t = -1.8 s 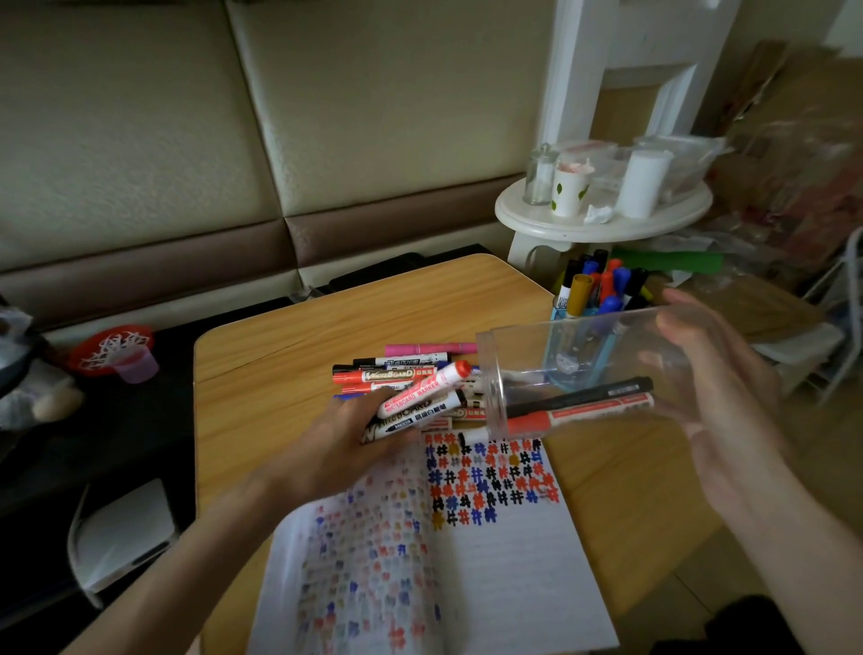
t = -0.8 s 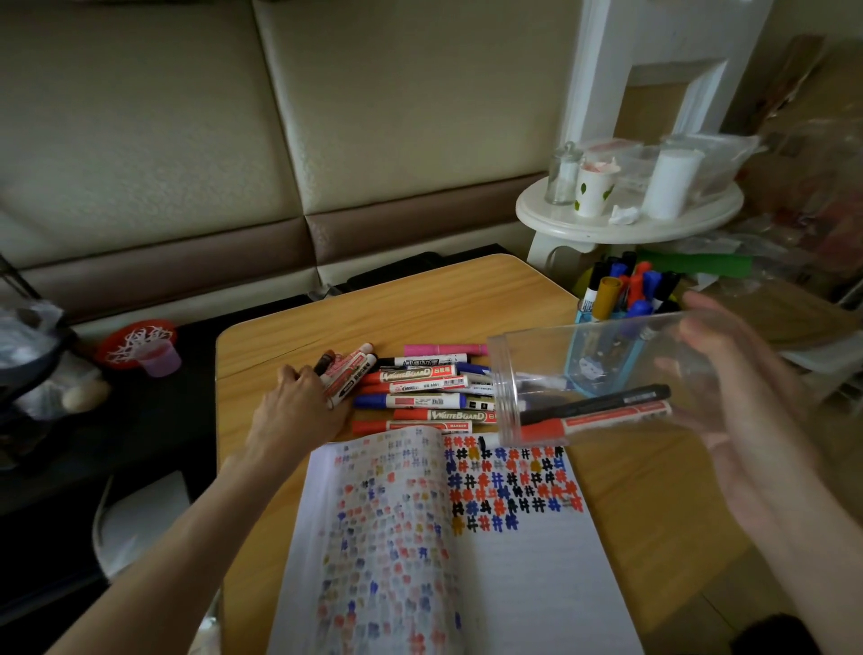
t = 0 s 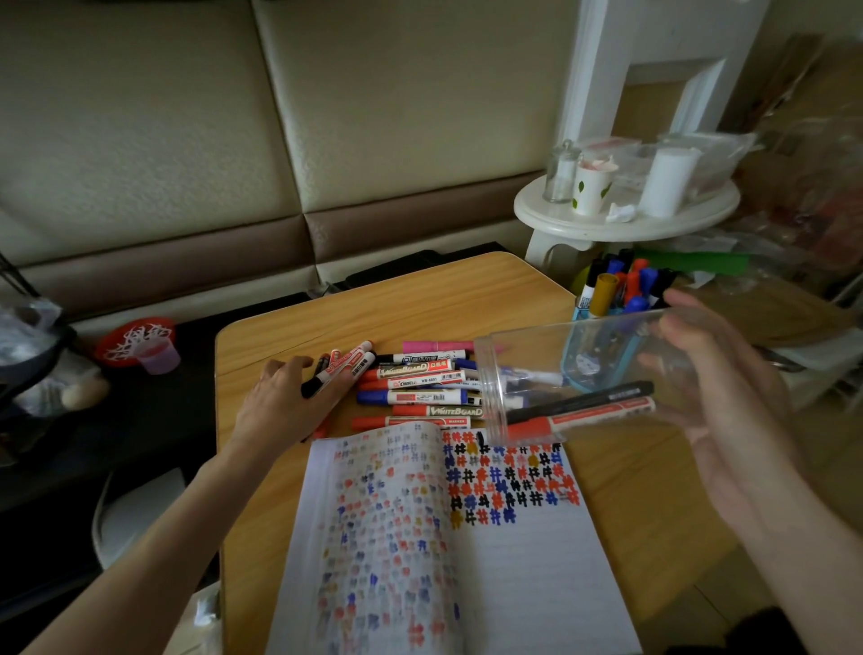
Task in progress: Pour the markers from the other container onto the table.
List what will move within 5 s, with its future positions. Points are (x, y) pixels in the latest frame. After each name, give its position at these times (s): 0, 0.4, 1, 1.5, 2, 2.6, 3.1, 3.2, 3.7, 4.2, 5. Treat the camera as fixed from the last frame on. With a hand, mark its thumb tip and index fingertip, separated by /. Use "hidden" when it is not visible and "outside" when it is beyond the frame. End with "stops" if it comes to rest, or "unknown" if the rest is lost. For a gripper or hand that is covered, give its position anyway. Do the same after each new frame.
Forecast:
clear plastic jar: (587, 380) (580, 379) (579, 375) (526, 376) (535, 373) (565, 379) (564, 381) (567, 382) (581, 389) (580, 389) (562, 395)
bunch of red and black markers: (337, 375) (351, 382) (384, 390) stops
all-black marker: (581, 402) (581, 402) (585, 397) (545, 395) (507, 407) (345, 355) (388, 361) (397, 360) (431, 356) (431, 363) (420, 368)
white marker with red cap: (581, 419) (578, 418) (578, 413) (535, 414) (485, 425) (332, 362) (390, 357) (398, 355) (430, 368) hidden hidden
left hand: (354, 376)/(313, 359) (351, 371)/(312, 360) (319, 313)/(318, 309) (408, 332)/(461, 344) (428, 407)/(451, 405) (301, 334)/(314, 351) (363, 333)/(364, 336) (378, 336)/(378, 337) (407, 362)/(407, 349) (401, 368)/(411, 355) (392, 367)/(404, 352)
right hand: (667, 320)/(676, 284) (666, 318)/(677, 285) (674, 312)/(680, 276) (593, 324)/(615, 262) (589, 323)/(614, 264) (654, 321)/(673, 276) (651, 321)/(669, 279) (658, 322)/(672, 279) (671, 327)/(682, 288) (669, 331)/(673, 291) (652, 334)/(653, 289)

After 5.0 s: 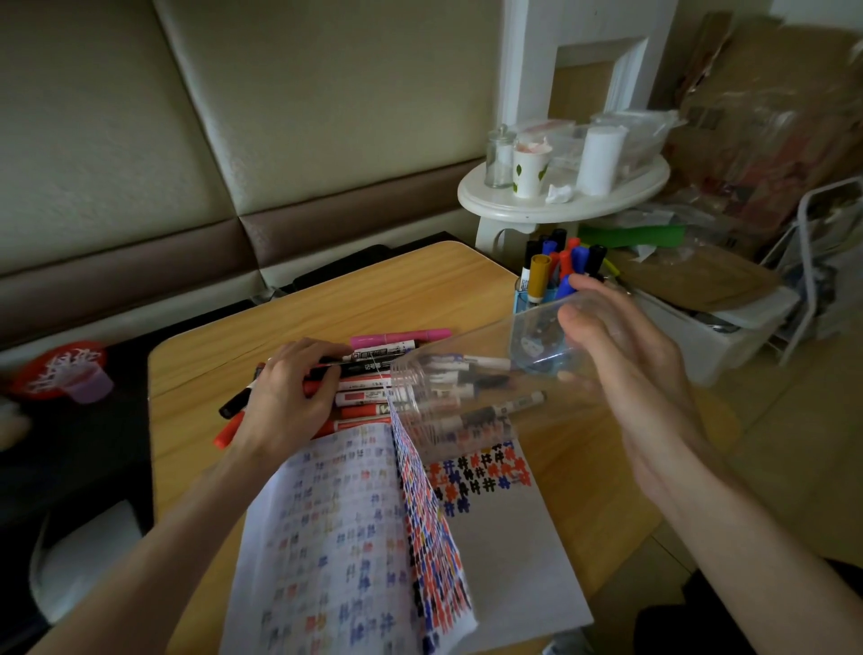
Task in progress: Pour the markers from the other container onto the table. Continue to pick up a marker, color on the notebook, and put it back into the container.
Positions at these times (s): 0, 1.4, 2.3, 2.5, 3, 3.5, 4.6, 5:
clear plastic jar: (496, 381) (458, 387) (616, 362) (638, 358) (626, 325) (562, 289) (513, 285) (513, 285)
left hand: (335, 369)/(348, 352) (405, 448)/(381, 329) (499, 436)/(465, 315) (497, 439)/(470, 327) (488, 433)/(467, 333) (476, 435)/(456, 339) (438, 457)/(418, 352) (443, 463)/(426, 362)
right hand: (573, 311)/(575, 267) (511, 358)/(525, 307) (576, 426)/(643, 339) (590, 404)/(662, 339) (585, 362)/(660, 307) (532, 321)/(594, 271) (504, 412)/(521, 358) (505, 431)/(507, 413)

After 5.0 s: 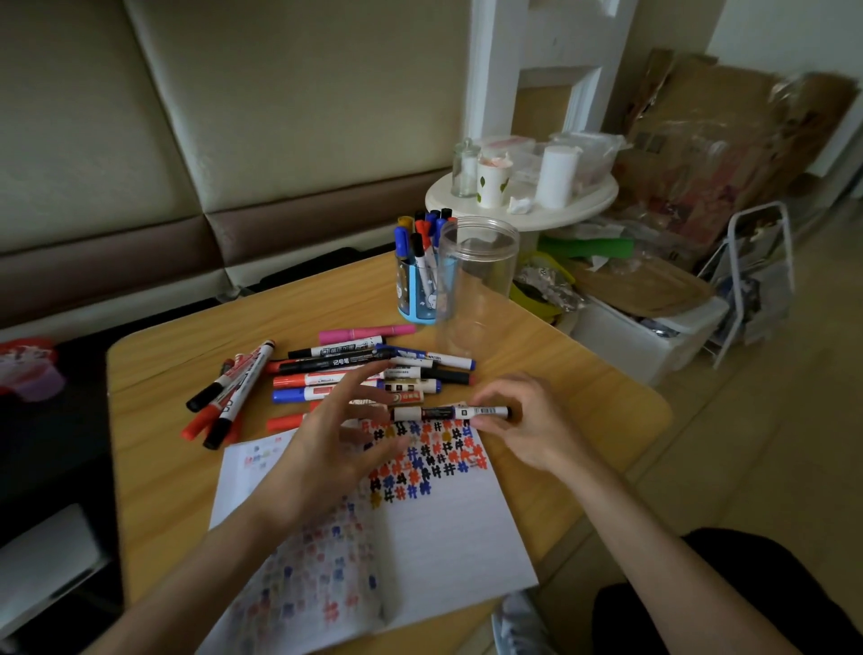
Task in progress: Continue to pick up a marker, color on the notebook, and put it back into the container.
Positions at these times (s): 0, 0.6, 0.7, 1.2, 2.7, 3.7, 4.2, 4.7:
white marker with black grip: (452, 412) (451, 401) (460, 406) (581, 364) (492, 432) (497, 430) (474, 424) (473, 420)
left hand: (406, 446)/(392, 355) (418, 438)/(408, 459) (423, 446)/(414, 466) (378, 437)/(381, 471) (408, 473)/(413, 447) (411, 478)/(415, 449) (415, 467)/(416, 446) (417, 463)/(423, 448)
right hand: (464, 420)/(467, 404) (466, 393)/(463, 399) (444, 409)/(437, 422) (554, 360)/(537, 374) (447, 460)/(451, 458) (453, 450)/(456, 449) (453, 436)/(438, 438) (451, 436)/(435, 435)

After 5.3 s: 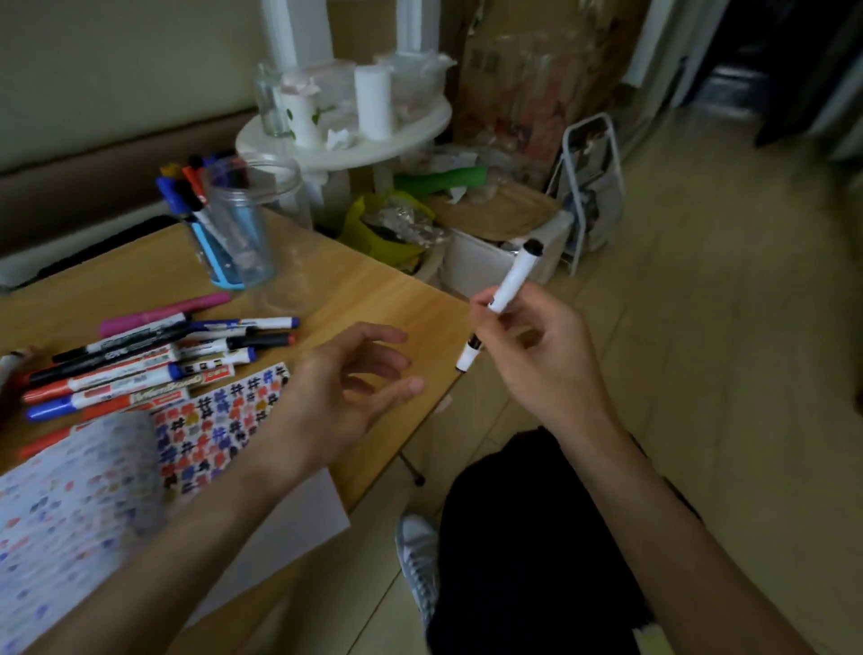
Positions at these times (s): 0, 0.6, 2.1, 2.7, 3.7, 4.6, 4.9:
all-black marker: (105, 354) (105, 354) (105, 354) (105, 354) (116, 368) (239, 372) (324, 292)
left hand: (422, 386)/(410, 339) (380, 404)/(383, 371) (2, 433)/outside (13, 437)/(7, 414) (49, 407)/(21, 360) (173, 418)/(197, 425) (100, 448)/(128, 430)
right hand: (479, 310)/(478, 308) (533, 354)/(533, 333) (158, 396)/(156, 376) (162, 412)/(163, 380) (182, 338)/(172, 332) (197, 386)/(200, 402) (284, 311)/(287, 329)

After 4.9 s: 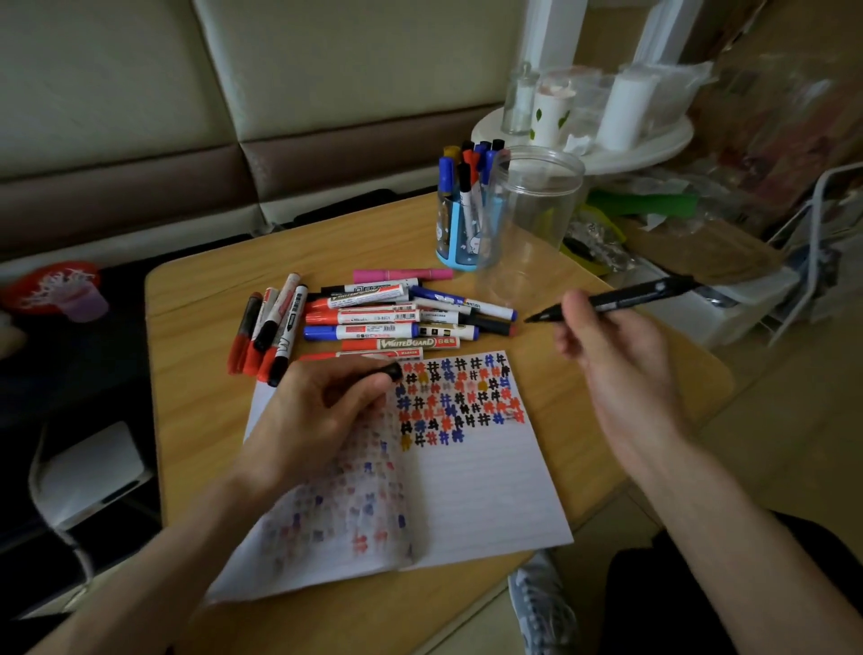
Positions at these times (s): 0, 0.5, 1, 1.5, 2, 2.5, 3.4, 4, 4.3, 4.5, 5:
all-black marker: (614, 300) (532, 380) (531, 387) (531, 385) (530, 386) (526, 388) (526, 391) (539, 381) (529, 369) (502, 378) (500, 382)
left hand: (387, 383)/(402, 374) (427, 401)/(436, 374) (439, 407)/(443, 380) (437, 402)/(440, 375) (436, 403)/(439, 376) (435, 403)/(438, 376) (435, 403)/(437, 377) (435, 399)/(440, 374) (441, 412)/(442, 381) (442, 409)/(442, 384) (442, 409)/(451, 387)
right hand: (571, 308)/(555, 326) (487, 399)/(488, 398) (486, 402)/(485, 406) (485, 403)/(486, 407) (486, 402)/(487, 407) (481, 408)/(483, 412) (483, 410)/(482, 418) (492, 400)/(493, 404) (493, 379)/(490, 382) (472, 395)/(467, 383) (484, 385)/(465, 396)

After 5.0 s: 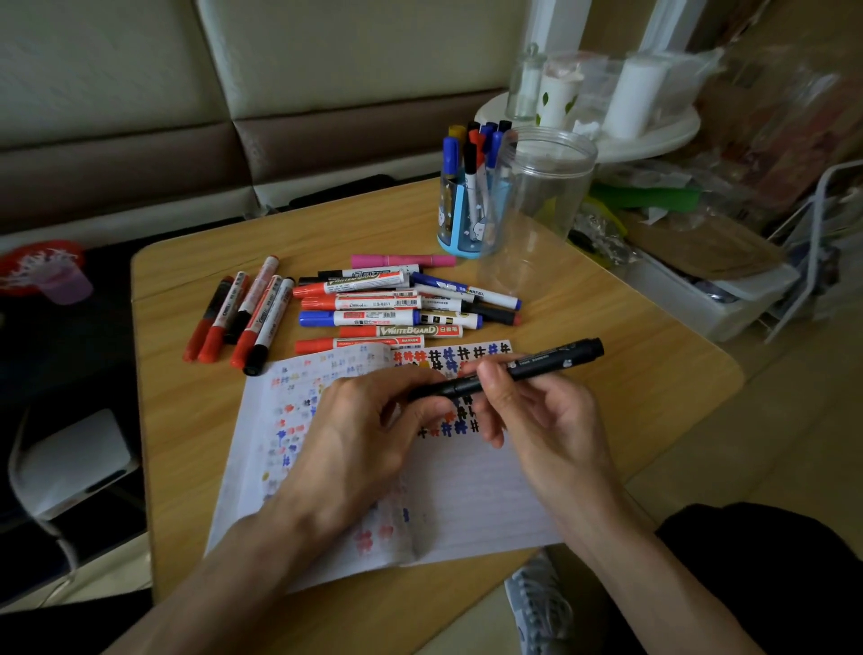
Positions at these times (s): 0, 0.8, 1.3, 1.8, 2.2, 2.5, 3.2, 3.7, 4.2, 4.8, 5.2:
all-black marker: (507, 371) (453, 332) (487, 281) (570, 119) (567, 102) (523, 224) stops
black marker with red cap: (208, 317) (208, 317) (208, 317) (208, 317) (208, 317) (208, 317) (208, 317) (208, 317) (201, 311) (369, 320) (472, 345)
left hand: (447, 399)/(456, 376) (419, 365)/(421, 351) (458, 346)/(459, 318) (481, 311)/(470, 287) (470, 303)/(462, 281) (461, 297)/(453, 280) (409, 308)/(401, 292) (226, 307)/(223, 293) (199, 339)/(181, 327) (325, 356)/(333, 342) (419, 376)/(429, 363)
right hand: (492, 374)/(471, 386) (493, 370)/(543, 292) (494, 298)/(502, 263) (577, 100)/(589, 93) (570, 84)/(584, 73) (532, 148)/(554, 108) (457, 235)/(461, 209) (370, 323)/(376, 290) (360, 346)/(366, 315) (366, 338)/(372, 325) (444, 344)/(440, 374)

